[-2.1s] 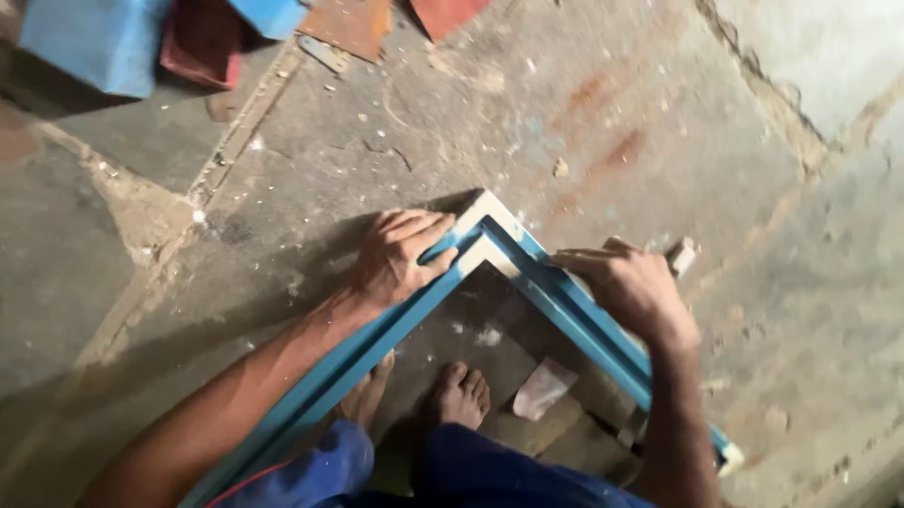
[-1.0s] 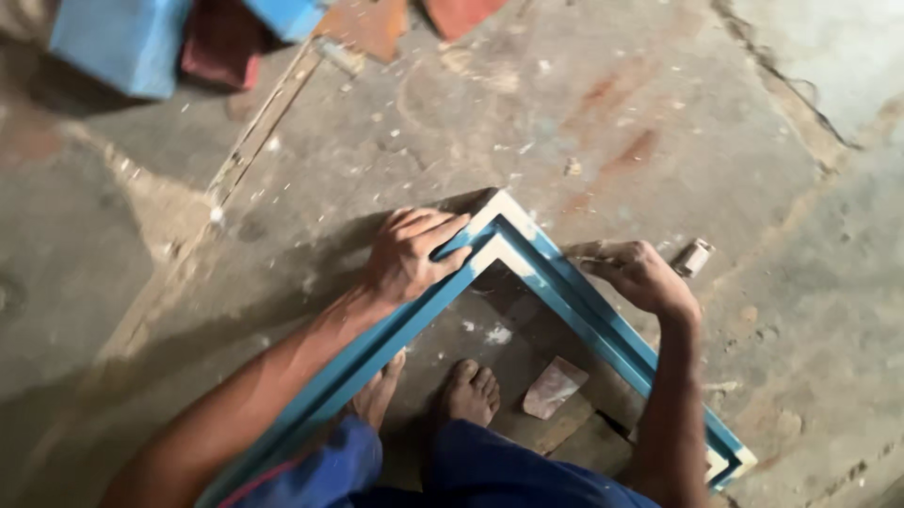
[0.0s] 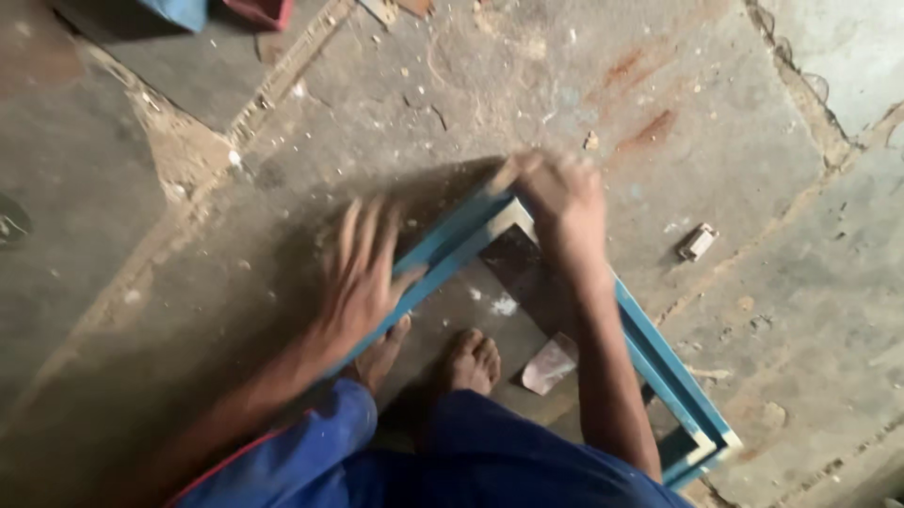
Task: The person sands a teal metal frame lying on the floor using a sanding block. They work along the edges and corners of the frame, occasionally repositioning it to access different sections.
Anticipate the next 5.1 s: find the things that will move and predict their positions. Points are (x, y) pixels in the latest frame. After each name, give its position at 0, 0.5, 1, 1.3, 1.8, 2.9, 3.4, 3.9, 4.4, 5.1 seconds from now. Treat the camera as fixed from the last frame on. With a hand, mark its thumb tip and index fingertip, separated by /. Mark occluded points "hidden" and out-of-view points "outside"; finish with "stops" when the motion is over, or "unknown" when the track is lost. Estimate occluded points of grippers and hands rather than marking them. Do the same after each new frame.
rusty metal scraper plate: (520, 169) (609, 118) (489, 175) (575, 112) (412, 233) (646, 188) stops
pink sandpaper piece: (549, 363) (549, 363) (549, 363) (549, 363) (549, 363) (549, 363) (554, 359) (557, 231) (558, 201) (564, 205)
left hand: (423, 270)/(393, 210) (392, 335)/(341, 271) (393, 368)/(364, 311) (394, 399)/(368, 332) (398, 363)/(377, 298) (423, 269)/(427, 213) (481, 191)/(496, 133) (437, 244)/(441, 193) (437, 243)/(436, 200) (436, 244)/(429, 209)
right hand: (531, 195)/(514, 162) (580, 156)/(569, 144) (500, 189)/(499, 168) (576, 98)/(586, 70) (422, 240)/(421, 210) (630, 294)/(651, 286) (524, 373)/(543, 346) (519, 244)/(539, 200) (491, 227)/(532, 177) (489, 228)/(530, 178)

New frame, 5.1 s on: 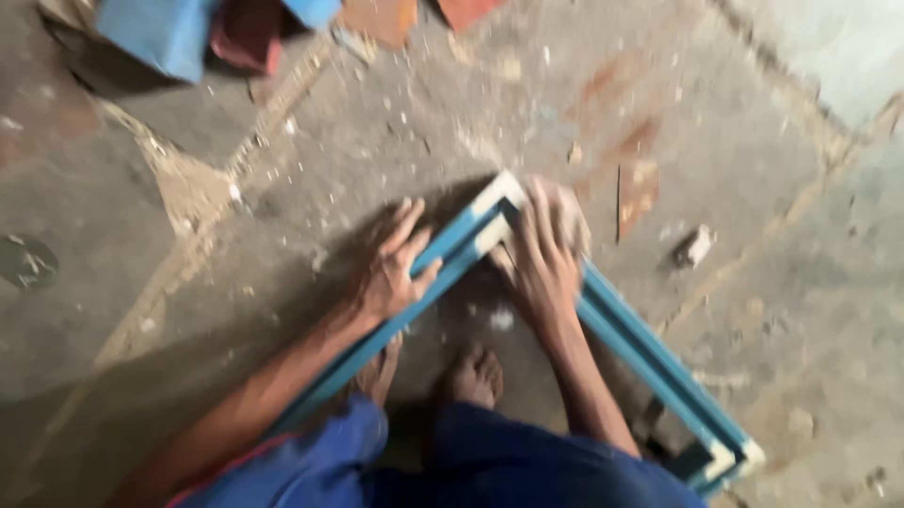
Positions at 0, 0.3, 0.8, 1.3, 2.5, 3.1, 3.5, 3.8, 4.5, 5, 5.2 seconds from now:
pink sandpaper piece: (554, 217) (569, 248) (544, 213) (559, 248) (495, 175) (482, 206) (464, 222) (460, 233) (437, 263) (437, 258) (472, 204)
left hand: (436, 262)/(427, 229) (434, 265)/(425, 228) (432, 264)/(420, 214) (433, 265)/(419, 215) (410, 266)/(401, 201) (408, 266)/(396, 199) (400, 260)/(392, 197) (403, 257)/(395, 200) (402, 263)/(395, 202) (402, 258)/(393, 200) (422, 263)/(401, 201)
right hand: (486, 244)/(524, 193) (486, 264)/(539, 202) (476, 278)/(519, 215) (500, 279)/(527, 222) (449, 218)/(472, 170) (441, 233)/(478, 178) (455, 243)/(472, 194) (451, 252)/(469, 204) (445, 259)/(455, 212) (437, 261)/(452, 219) (455, 234)/(479, 184)

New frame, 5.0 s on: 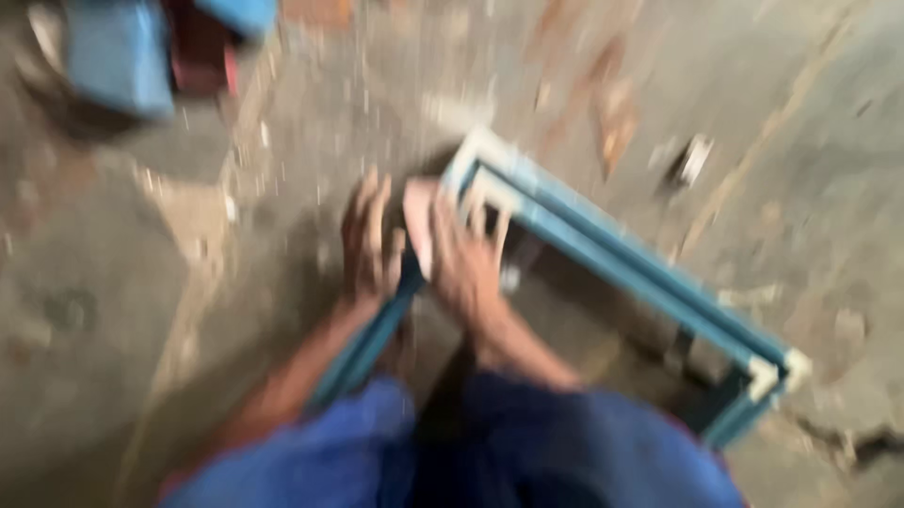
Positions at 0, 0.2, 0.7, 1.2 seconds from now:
pink sandpaper piece: (425, 222) (443, 159) (536, 232) (532, 223)
left hand: (396, 232)/(380, 181) (418, 234)/(387, 180) (455, 219)/(447, 162) (449, 206)/(449, 160)
right hand: (436, 231)/(440, 186) (446, 200)/(458, 145) (522, 240)/(528, 188) (548, 246)/(550, 196)

